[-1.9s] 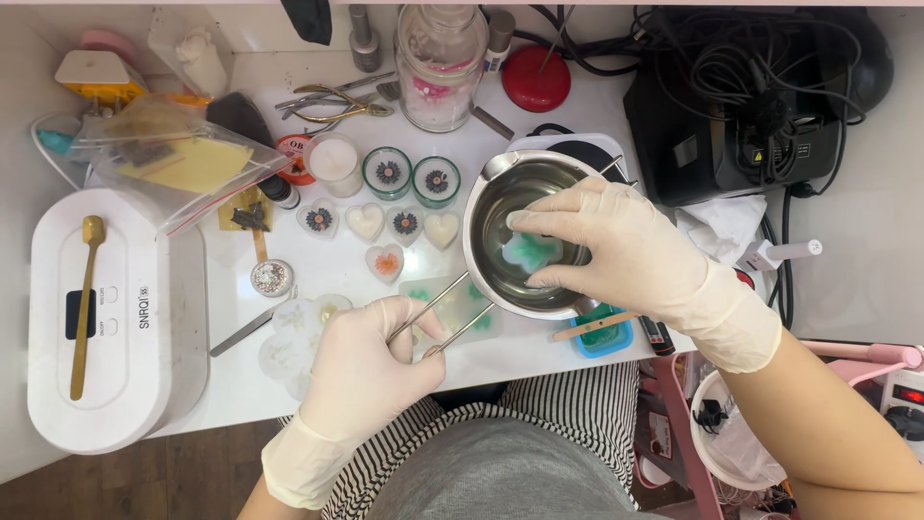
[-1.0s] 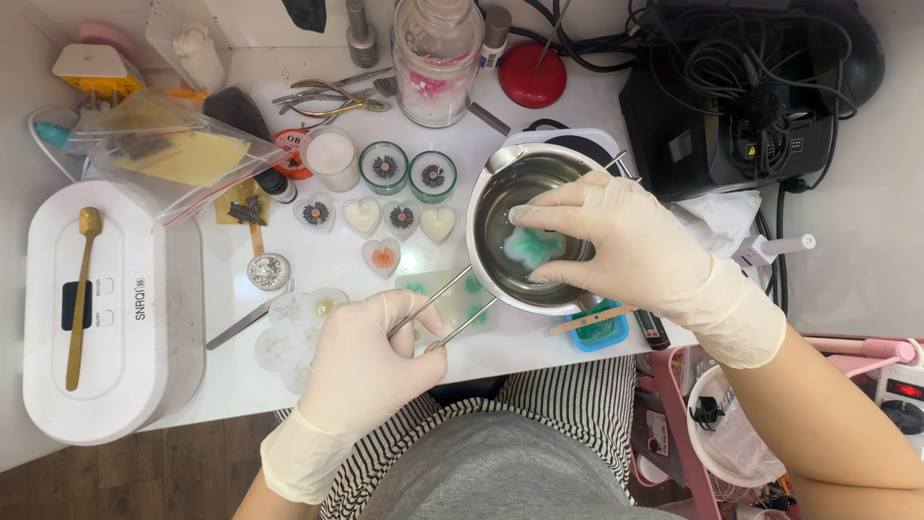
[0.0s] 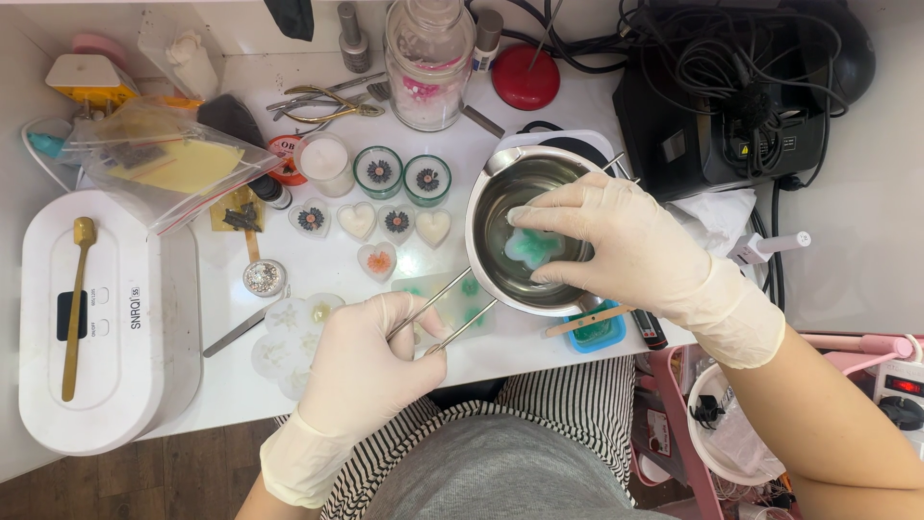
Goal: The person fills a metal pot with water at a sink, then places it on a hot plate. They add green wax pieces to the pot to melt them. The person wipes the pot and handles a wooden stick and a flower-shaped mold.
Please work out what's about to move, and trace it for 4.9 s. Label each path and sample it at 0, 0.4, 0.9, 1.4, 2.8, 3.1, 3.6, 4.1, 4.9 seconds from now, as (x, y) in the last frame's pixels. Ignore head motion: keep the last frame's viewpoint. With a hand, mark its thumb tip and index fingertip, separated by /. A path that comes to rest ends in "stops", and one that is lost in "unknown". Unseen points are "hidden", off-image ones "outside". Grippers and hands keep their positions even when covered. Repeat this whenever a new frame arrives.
steel melting pot with wire handle: (543, 231) (543, 234) (545, 236) (547, 239) (563, 236) (578, 208) (584, 170) (592, 169) (603, 168)
small flower-shaped mold with green wax: (533, 247) (533, 251) (533, 253) (535, 253) (543, 243) (559, 213) (565, 174) (572, 172) (578, 162)
crumpled white tissue: (713, 220) (713, 220) (713, 220) (713, 220) (713, 220) (713, 220) (700, 228) (702, 242) (701, 276)
left hand: (432, 356)/(434, 338) (432, 359)/(434, 340) (434, 360)/(436, 342) (435, 362)/(436, 343) (441, 356)/(446, 334) (464, 321)/(468, 302) (475, 278)/(482, 259) (486, 273)/(491, 254) (523, 270)/(486, 155)
right hand: (543, 274)/(516, 221) (542, 281)/(516, 224) (545, 280)/(517, 224) (547, 280)/(519, 224) (603, 260)/(581, 190) (680, 202)/(668, 159) (707, 232)/(725, 202) (729, 233)/(718, 220) (705, 279)/(734, 276)

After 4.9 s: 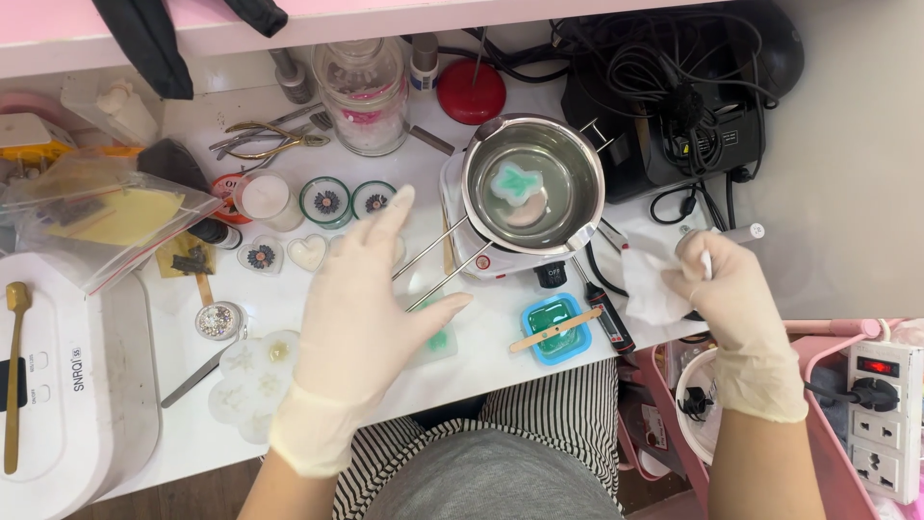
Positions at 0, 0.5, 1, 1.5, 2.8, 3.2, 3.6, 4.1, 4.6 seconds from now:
crumpled white tissue: (657, 280) (513, 401) (456, 390) (545, 354) (619, 255) (638, 255) stops
left hand: (461, 301)/(405, 191) (519, 421)/(492, 373) (459, 398)/(430, 377) (487, 404)/(474, 385) (383, 394)/(381, 382) (395, 389)/(398, 379) (396, 387)/(398, 374) (397, 388)/(398, 377) (395, 383)/(395, 369)
right hand: (666, 280)/(693, 275) (509, 406)/(504, 396) (475, 391)/(446, 351) (555, 350)/(546, 339) (628, 271)/(623, 257) (630, 271)/(625, 258) (649, 225)/(639, 199) (575, 193)/(540, 177) (586, 178)/(558, 173)

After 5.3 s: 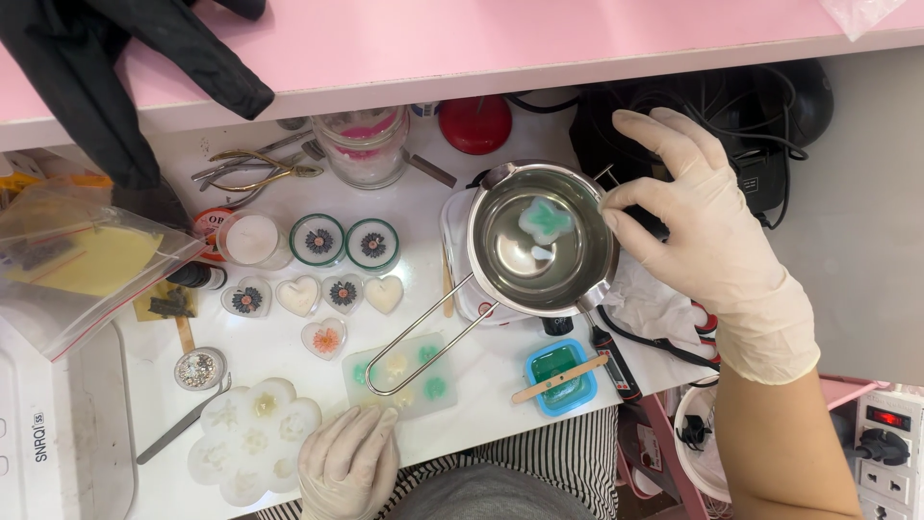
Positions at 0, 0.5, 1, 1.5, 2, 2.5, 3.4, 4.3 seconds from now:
wooden wick-holder stick with holes: (560, 378) (560, 378) (560, 378) (560, 378) (560, 378) (554, 379) (535, 382) (506, 372)
blue square mold with green wax: (560, 377) (560, 377) (560, 377) (560, 377) (558, 389) (550, 380) (532, 382) (503, 375)
left hand: (386, 429)/(388, 417) (384, 429)/(387, 418) (378, 426)/(384, 418) (475, 433)/(477, 402) (552, 429)/(541, 339) (526, 363)/(509, 367) (506, 357)/(498, 353) (474, 352)/(467, 346)
right hand: (610, 218)/(614, 207) (660, 266)/(664, 238) (646, 321)/(629, 292) (670, 340)/(665, 307) (622, 391)/(616, 374) (582, 384)/(574, 368) (569, 388)/(557, 372) (544, 373)/(530, 366)

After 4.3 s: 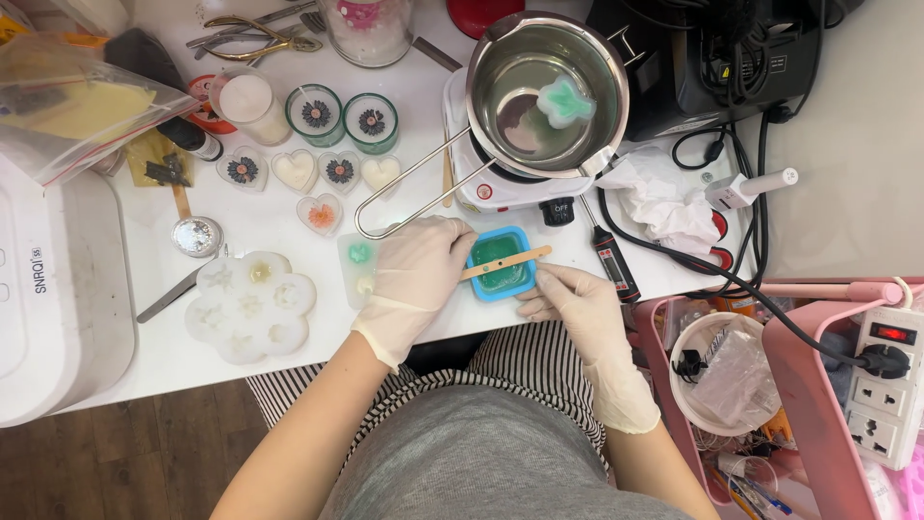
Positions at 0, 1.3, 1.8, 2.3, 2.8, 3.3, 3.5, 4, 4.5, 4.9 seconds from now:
wooden wick-holder stick with holes: (504, 263) (495, 265) (495, 260) (509, 265) (492, 281) (487, 283) (488, 283) (491, 285) stops
left hand: (472, 239)/(467, 238) (456, 289)/(449, 260) (456, 275)/(451, 261) (468, 289)/(462, 274) (467, 276)/(466, 273) (472, 278)/(470, 274) (473, 278)/(471, 273) (474, 278)/(472, 279) (477, 279)/(473, 277) (479, 285)/(474, 284)
right hand: (543, 273)/(530, 270) (557, 257)/(544, 265) (558, 253)/(548, 263) (575, 250)/(564, 256) (527, 289)/(525, 248) (513, 294)/(502, 292) stops

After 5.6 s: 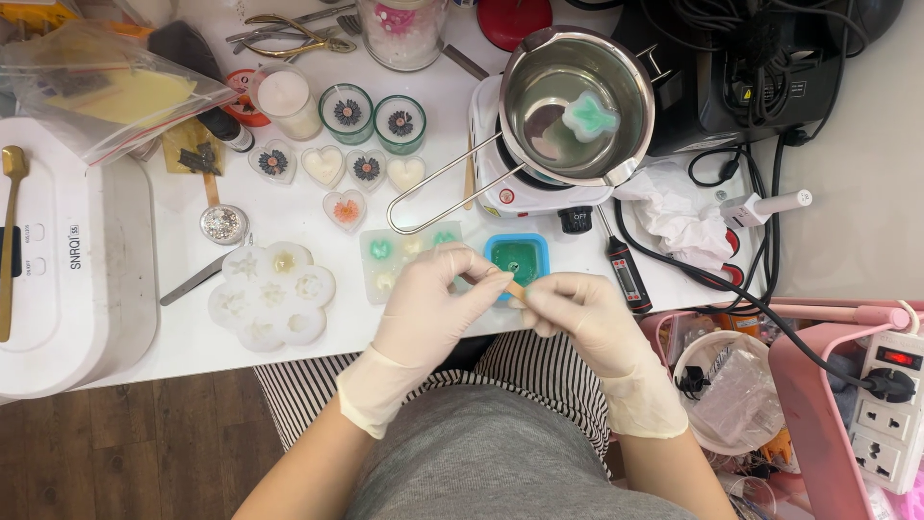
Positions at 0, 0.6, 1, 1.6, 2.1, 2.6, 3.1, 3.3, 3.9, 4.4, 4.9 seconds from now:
crumpled white tissue: (677, 211) (677, 211) (677, 211) (677, 211) (677, 211) (677, 211) (677, 211) (677, 211) (527, 346) (495, 367) (483, 346)
wooden wick-holder stick with holes: (515, 290) (516, 305) (518, 304) (518, 307) (404, 144) (451, 142) (461, 148) stops
left hand: (504, 283)/(497, 282) (479, 279)/(474, 281) (482, 280)/(477, 283) (465, 281)/(462, 282) (371, 171)/(368, 148) (428, 188)/(431, 172) (369, 145)/(370, 119) (224, 233)/(236, 194) (509, 363)/(519, 320) (467, 367)/(467, 345) (456, 366)/(458, 344)
right hand: (537, 293)/(521, 304) (541, 313)/(509, 302) (539, 309)/(513, 303) (556, 297)/(512, 296) (678, 265)/(625, 254) (746, 225)/(732, 198) (742, 218)/(723, 197) (735, 230)/(711, 207) (561, 341)/(564, 325) (465, 375)/(485, 343) (488, 362)/(470, 297)

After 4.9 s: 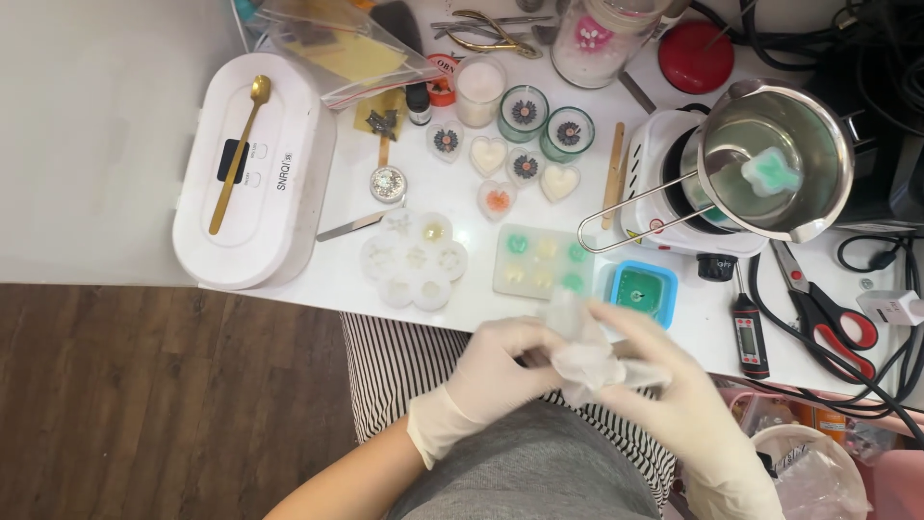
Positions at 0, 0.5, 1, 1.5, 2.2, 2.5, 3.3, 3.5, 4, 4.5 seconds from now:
small flower-shaped mold with green wax: (771, 172) (771, 172) (771, 172) (771, 172) (764, 182) (767, 180) (783, 163) (785, 153) (791, 150) (871, 248)
crumpled white tissue: (592, 361) (841, 323) (811, 284) (867, 272) (867, 272) (867, 272) (867, 272) (837, 273) (830, 266) (818, 321)
left hand: (567, 372)/(572, 352) (595, 373)/(620, 347) (582, 289)/(604, 223) (606, 274)/(635, 223) (566, 285)/(598, 245) (565, 283)/(597, 242) (725, 397)/(794, 359) (762, 343)/(810, 302) (813, 319)/(819, 299) (778, 266)/(784, 255)
right hand: (605, 377)/(598, 311) (849, 302)/(869, 311) (854, 280)/(882, 254) (846, 199)/(855, 166) (792, 207)/(764, 157) (789, 198)/(764, 156) (798, 177)/(806, 144) (799, 171)/(813, 136) (793, 169)/(806, 125) (911, 289)/(862, 196)

